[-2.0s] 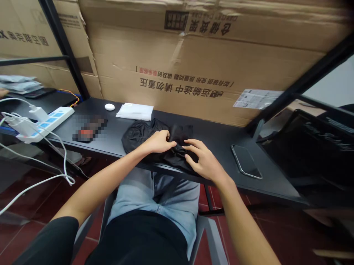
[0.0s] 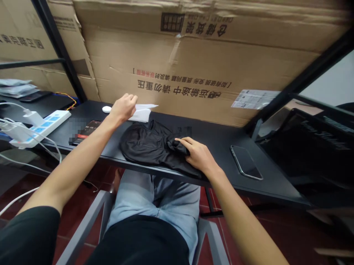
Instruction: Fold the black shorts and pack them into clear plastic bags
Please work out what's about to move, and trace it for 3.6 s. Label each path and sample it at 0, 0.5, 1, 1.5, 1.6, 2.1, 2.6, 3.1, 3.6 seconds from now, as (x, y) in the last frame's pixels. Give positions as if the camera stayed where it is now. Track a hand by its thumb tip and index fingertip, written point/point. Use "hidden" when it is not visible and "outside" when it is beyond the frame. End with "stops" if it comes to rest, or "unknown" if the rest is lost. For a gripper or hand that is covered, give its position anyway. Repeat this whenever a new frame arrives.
black shorts: (179, 146) (217, 141) (168, 160) (173, 150) (172, 148) (168, 140) (168, 139) (164, 142) hidden
clear plastic bag: (142, 109) (173, 145) (175, 140) (172, 133) (171, 132) (170, 128) (168, 128) (166, 133) (169, 136)
left hand: (133, 106)/(137, 104) (162, 148)/(168, 144) (160, 141)/(162, 145) (159, 141)/(165, 142) (160, 142)/(167, 141) (161, 133)/(175, 129) (159, 136)/(159, 138) (157, 140)/(157, 136) (153, 140)/(146, 148)
right hand: (190, 153)/(175, 139) (213, 144)/(215, 133) (172, 163)/(162, 152) (185, 152)/(176, 141) (183, 148)/(177, 141) (176, 137)/(169, 128) (178, 138)/(168, 127) (177, 145)/(170, 140) (155, 145)/(154, 143)

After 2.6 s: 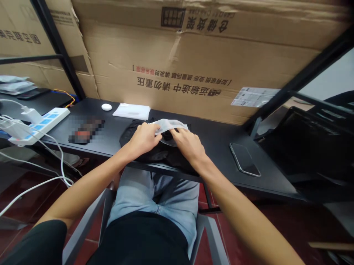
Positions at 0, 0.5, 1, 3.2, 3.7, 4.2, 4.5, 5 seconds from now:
black shorts: (160, 154) (160, 154) (160, 154) (160, 154) (167, 139) (174, 148) (170, 148) (167, 150)
clear plastic bag: (169, 125) (166, 130) (169, 133) (212, 122) (217, 123) stops
left hand: (159, 134)/(159, 136) (157, 138)/(157, 133) (153, 137)/(146, 145) (156, 128)/(154, 122) (158, 120)/(160, 119) (152, 134)/(157, 136) (147, 152)/(154, 141) (129, 152)/(134, 155)
right hand: (178, 135)/(168, 125) (177, 142)/(170, 138) (155, 143)/(154, 141) (207, 126)/(209, 125) (189, 125)/(185, 124) (192, 145)/(185, 142) (189, 156)/(184, 149) (196, 165)/(189, 164)

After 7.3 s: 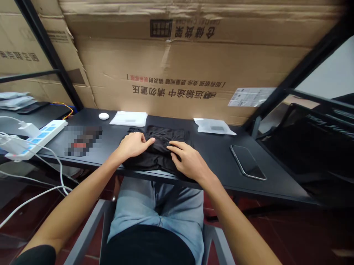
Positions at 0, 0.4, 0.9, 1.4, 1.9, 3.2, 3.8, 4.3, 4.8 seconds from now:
black shorts: (159, 149) (159, 143) (172, 154) (168, 146) (169, 147) (203, 143) (171, 167) (170, 158) (169, 151)
clear plastic bag: (129, 119) (129, 119) (129, 119) (129, 119) (129, 119) (165, 129) (170, 144) (173, 141) (172, 139)
left hand: (153, 139)/(144, 144) (159, 135)/(154, 137) (174, 160)/(171, 146) (168, 147)/(160, 146) unknown
right hand: (173, 152)/(165, 148) (164, 154)/(157, 149) (175, 157)/(169, 149) (172, 157)/(166, 153) (183, 152)/(164, 141) (207, 152)/(201, 131) (178, 169)/(164, 160) (184, 157)/(170, 147) (173, 150)/(171, 145)

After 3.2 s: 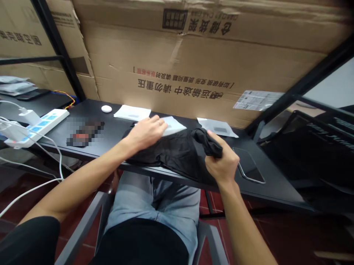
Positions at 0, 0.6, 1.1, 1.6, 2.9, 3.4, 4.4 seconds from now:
black shorts: (208, 143) (174, 164) (173, 155) (171, 148) hidden hidden hidden
clear plastic bag: (170, 126) (174, 142) (177, 139) (176, 137) (176, 141) (174, 141) (166, 138)
left hand: (160, 128)/(160, 129) (161, 152)/(166, 153) (162, 144)/(167, 146) (171, 139)/(178, 137) (153, 142)/(146, 149) (153, 144)/(146, 148) (159, 133)/(154, 142)
right hand: (211, 152)/(207, 131) (181, 167)/(168, 157) (187, 156)/(173, 144) (176, 148)/(174, 143) (154, 146)/(155, 149) (159, 148)/(161, 153) (174, 152)/(172, 137)

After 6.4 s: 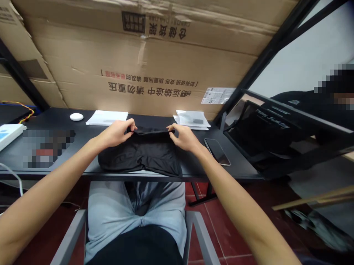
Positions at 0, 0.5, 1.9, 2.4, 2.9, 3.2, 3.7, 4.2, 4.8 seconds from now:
black shorts: (144, 149) (145, 156) (140, 154) (140, 152) (127, 146) (141, 151) (142, 149) (158, 151) (157, 142)
left hand: (132, 132)/(133, 130) (124, 166)/(129, 153) (108, 143)/(101, 149) (109, 142)/(101, 140) (123, 126)/(122, 119) (144, 144)/(146, 129) (140, 141)/(133, 144) (157, 152)/(157, 142) (164, 147)/(156, 143)
right hand: (170, 133)/(167, 131) (223, 160)/(221, 146) unknown

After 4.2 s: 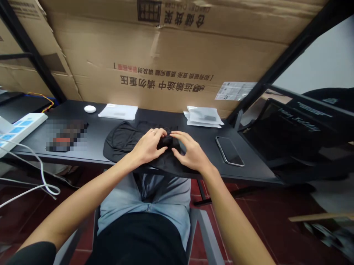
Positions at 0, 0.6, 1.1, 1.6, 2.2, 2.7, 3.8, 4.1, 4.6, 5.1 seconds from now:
black shorts: (169, 143) (170, 134) (164, 137) (169, 141) (185, 147) (157, 154) (155, 140) (156, 142) hidden hidden
clear plastic bag: (118, 112) (118, 112) (118, 112) (122, 111) (156, 131) (160, 137) (156, 128) (154, 133) (159, 134) (152, 132)
left hand: (165, 146)/(166, 137) (174, 142)/(165, 138) (170, 132)/(165, 126) (118, 114)/(117, 114) (147, 136)/(150, 136) (150, 144)/(150, 149) (149, 135)/(155, 126) (143, 135)/(137, 131) (140, 138)/(131, 143) (135, 133)/(126, 141)
right hand: (174, 147)/(168, 138) (175, 148)/(169, 143) (175, 142)/(158, 126) (182, 147)/(164, 132) (186, 145)/(184, 131) (160, 159)/(145, 155) (160, 138)/(154, 128) (159, 149)/(153, 147) (142, 142)/(142, 144) (175, 142)/(175, 144)

